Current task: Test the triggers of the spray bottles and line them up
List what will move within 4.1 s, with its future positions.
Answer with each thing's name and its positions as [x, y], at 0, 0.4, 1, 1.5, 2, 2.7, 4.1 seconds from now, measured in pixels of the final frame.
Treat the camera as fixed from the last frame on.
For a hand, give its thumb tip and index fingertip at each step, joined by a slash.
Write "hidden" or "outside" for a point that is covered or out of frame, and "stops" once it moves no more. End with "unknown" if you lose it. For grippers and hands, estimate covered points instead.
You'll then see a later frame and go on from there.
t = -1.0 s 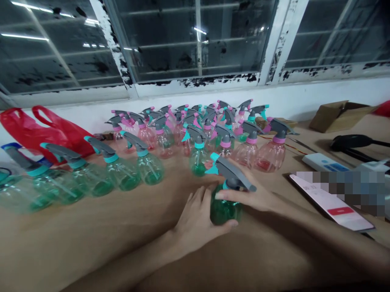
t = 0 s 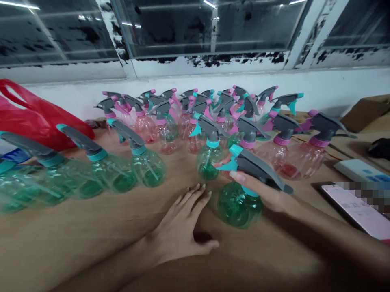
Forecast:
left hand: [214, 246]/[211, 194] [214, 242]/[211, 198] [214, 239]/[212, 200] [215, 238]/[212, 200] [215, 236]/[212, 200] [215, 233]/[212, 200] [215, 233]/[213, 200]
right hand: [231, 176]/[224, 169] [233, 176]/[227, 181] [235, 183]/[224, 171] [235, 182]/[218, 171] [235, 183]/[215, 171] [235, 185]/[216, 168] [235, 191]/[214, 177]

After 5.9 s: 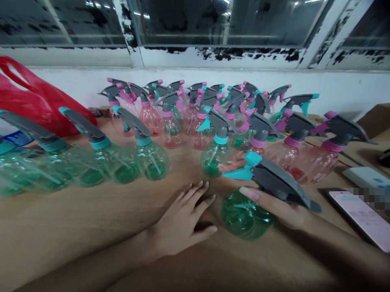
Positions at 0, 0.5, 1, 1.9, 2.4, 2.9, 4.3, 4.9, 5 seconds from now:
right hand: [239, 191]/[226, 164] [237, 192]/[224, 159] [235, 189]/[221, 177] [238, 191]/[225, 187] [247, 189]/[236, 195] [241, 193]/[224, 186] [241, 193]/[224, 182] [241, 192]/[223, 185] [244, 195]/[224, 187]

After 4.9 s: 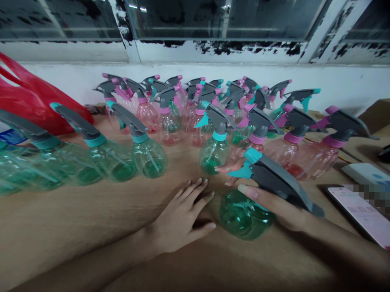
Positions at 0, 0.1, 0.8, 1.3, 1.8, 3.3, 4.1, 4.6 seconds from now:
green spray bottle with grey and teal trigger head: [253, 203] [253, 203] [253, 202] [254, 201] [253, 202] [255, 204] [207, 191] [180, 165]
right hand: [239, 190]/[221, 183] [242, 192]/[222, 184] [245, 189]/[227, 194] [243, 190]/[222, 185] [242, 189]/[220, 176] [240, 182]/[238, 190] [184, 171]/[195, 175] [172, 170]/[183, 116]

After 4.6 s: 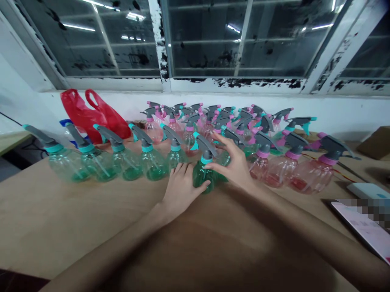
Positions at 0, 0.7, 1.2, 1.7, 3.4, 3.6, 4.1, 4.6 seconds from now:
green spray bottle with grey and teal trigger head: [205, 167] [203, 156] stops
green spray bottle with grey and teal trigger head: [228, 154] [228, 156] [230, 161] [247, 197] [278, 197] [268, 192] [247, 181] [248, 181]
left hand: [207, 181]/[197, 166] [205, 167]/[195, 153] [214, 190]/[208, 168] [252, 232]/[235, 186] [286, 242]/[284, 214] outside outside [253, 237]/[260, 233]
right hand: [203, 168]/[212, 134] [221, 134]/[226, 128] [222, 136]/[223, 133] [241, 169]/[244, 164] [269, 176]/[271, 173] [259, 170]/[262, 167] [235, 162]/[240, 159] [233, 164]/[237, 156]

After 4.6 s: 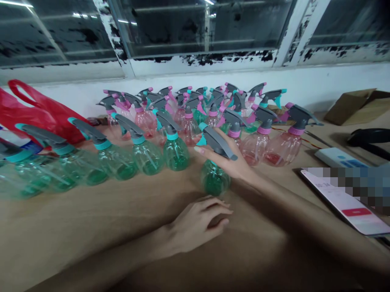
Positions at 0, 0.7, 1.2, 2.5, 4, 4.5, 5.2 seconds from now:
left hand: [227, 221]/[234, 216] [198, 197]/[201, 191] [199, 198]/[198, 181] stops
right hand: [197, 152]/[202, 143] [204, 153]/[205, 144] [204, 159]/[202, 154] [204, 165]/[201, 150] [203, 162]/[200, 151] [203, 164]/[196, 146] [203, 164]/[197, 142]

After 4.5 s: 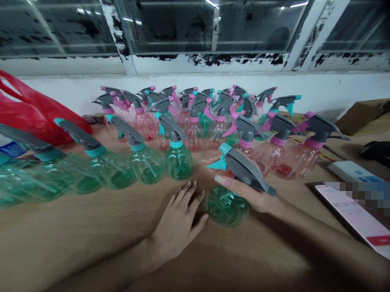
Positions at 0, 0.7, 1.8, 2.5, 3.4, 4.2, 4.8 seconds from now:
right hand: [215, 182]/[207, 158] [216, 182]/[208, 153] [218, 179]/[213, 163] [221, 177]/[217, 159] [219, 176]/[217, 164] [221, 177]/[221, 176] [217, 188]/[210, 167]

